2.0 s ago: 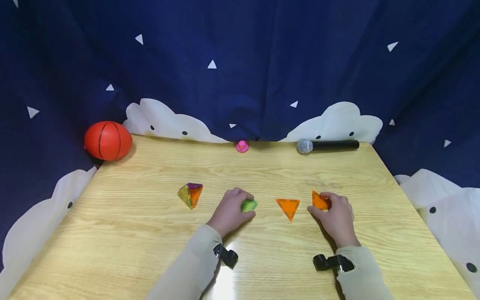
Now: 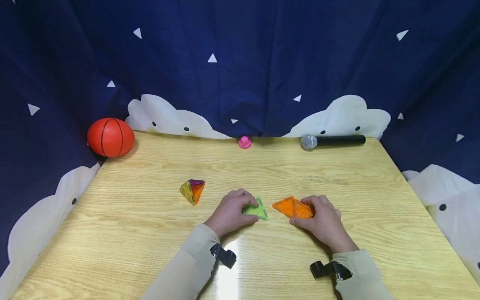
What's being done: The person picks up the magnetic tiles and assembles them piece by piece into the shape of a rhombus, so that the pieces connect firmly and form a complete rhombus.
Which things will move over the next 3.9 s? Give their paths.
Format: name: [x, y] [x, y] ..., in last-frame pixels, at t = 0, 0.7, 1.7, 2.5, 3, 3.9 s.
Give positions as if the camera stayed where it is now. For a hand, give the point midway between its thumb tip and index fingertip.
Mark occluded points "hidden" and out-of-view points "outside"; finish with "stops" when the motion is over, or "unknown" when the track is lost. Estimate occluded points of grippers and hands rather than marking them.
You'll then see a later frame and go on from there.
green triangular magnetic tile: [257, 210] [240, 190] stops
orange triangular magnetic tile: [285, 207] [270, 204] [269, 229] [264, 225] [266, 226] [272, 226]
orange triangular magnetic tile: [302, 210] [302, 214] [305, 215] [309, 219] [309, 214] [292, 219]
left hand: [260, 212] [273, 206] [277, 231] [267, 228] [268, 229] [274, 229]
right hand: [297, 210] [297, 214] [303, 211] [311, 219] [304, 214] [289, 217]

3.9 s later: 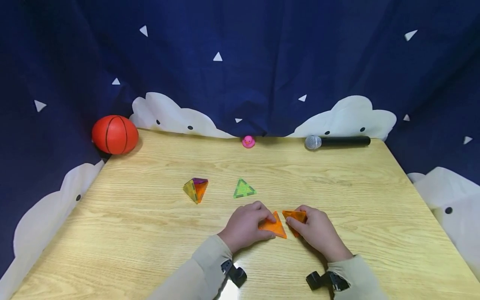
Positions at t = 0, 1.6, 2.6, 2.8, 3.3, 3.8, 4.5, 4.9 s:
green triangular magnetic tile: [243, 190] [243, 190] [246, 189] [246, 190] [249, 194] [246, 195] [246, 202] [249, 210]
left hand: [277, 229] [272, 212] [247, 188] [250, 191] [255, 192] [254, 193] [255, 197] [258, 206]

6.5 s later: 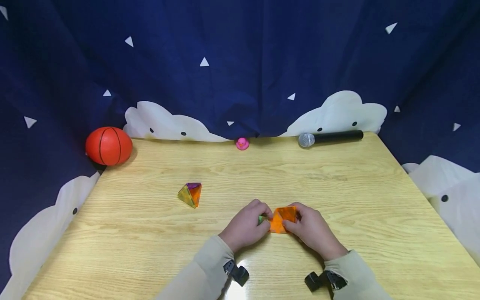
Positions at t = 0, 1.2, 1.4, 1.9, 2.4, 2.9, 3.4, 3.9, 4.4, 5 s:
green triangular magnetic tile: [261, 219] [266, 222] [266, 222] [267, 220] [268, 218] [272, 219] [275, 219] [270, 217] [273, 219] [269, 221]
orange triangular magnetic tile: [276, 225] [275, 226] [275, 226] [277, 230] [276, 234] [279, 235] [280, 235] [278, 233] [277, 233] [275, 229]
left hand: [271, 221] [278, 216] [280, 218] [282, 220] [281, 220] [282, 218] [286, 211] [284, 212] [281, 218] [280, 222]
right hand: [286, 216] [283, 219] [282, 220] [281, 223] [281, 223] [281, 223] [282, 219] [284, 214] [281, 218] [278, 224]

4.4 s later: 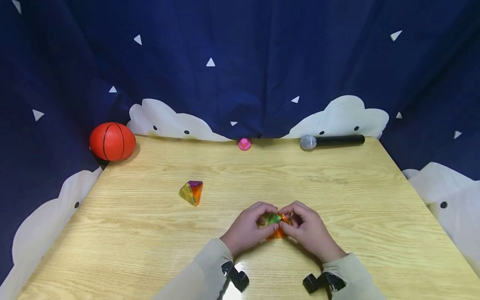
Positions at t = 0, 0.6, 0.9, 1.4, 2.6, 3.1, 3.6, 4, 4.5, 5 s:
green triangular magnetic tile: [274, 219] [269, 221] [269, 219] [267, 222] [266, 212] [271, 215] [271, 216] [272, 213] [278, 216] [278, 216]
orange triangular magnetic tile: [277, 233] [275, 229] [276, 228] [275, 227] [277, 226] [279, 223] [277, 228] [267, 230] stops
orange triangular magnetic tile: [284, 219] [284, 223] [284, 222] [283, 223] [285, 223] [284, 219] [283, 221] [273, 226] stops
left hand: [282, 218] [280, 222] [279, 221] [279, 218] [275, 212] [280, 214] [278, 215] [266, 211] [269, 215] [270, 214]

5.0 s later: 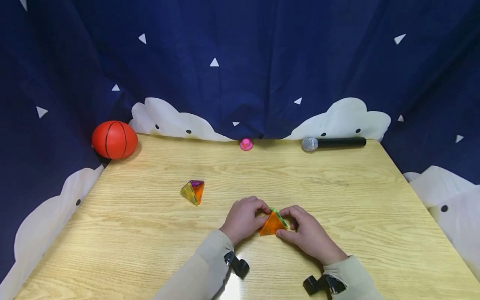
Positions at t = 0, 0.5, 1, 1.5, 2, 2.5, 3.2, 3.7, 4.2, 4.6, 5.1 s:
yellow, purple and orange tile pyramid: [193, 192] [193, 192] [193, 192] [195, 192] [192, 193] [202, 193] [226, 204] [235, 210] [240, 211] [247, 213] [251, 214]
left hand: [271, 215] [242, 187] [201, 169] [205, 182] [200, 189] [211, 190] [236, 203] [245, 208] [251, 209] [258, 212] [262, 213]

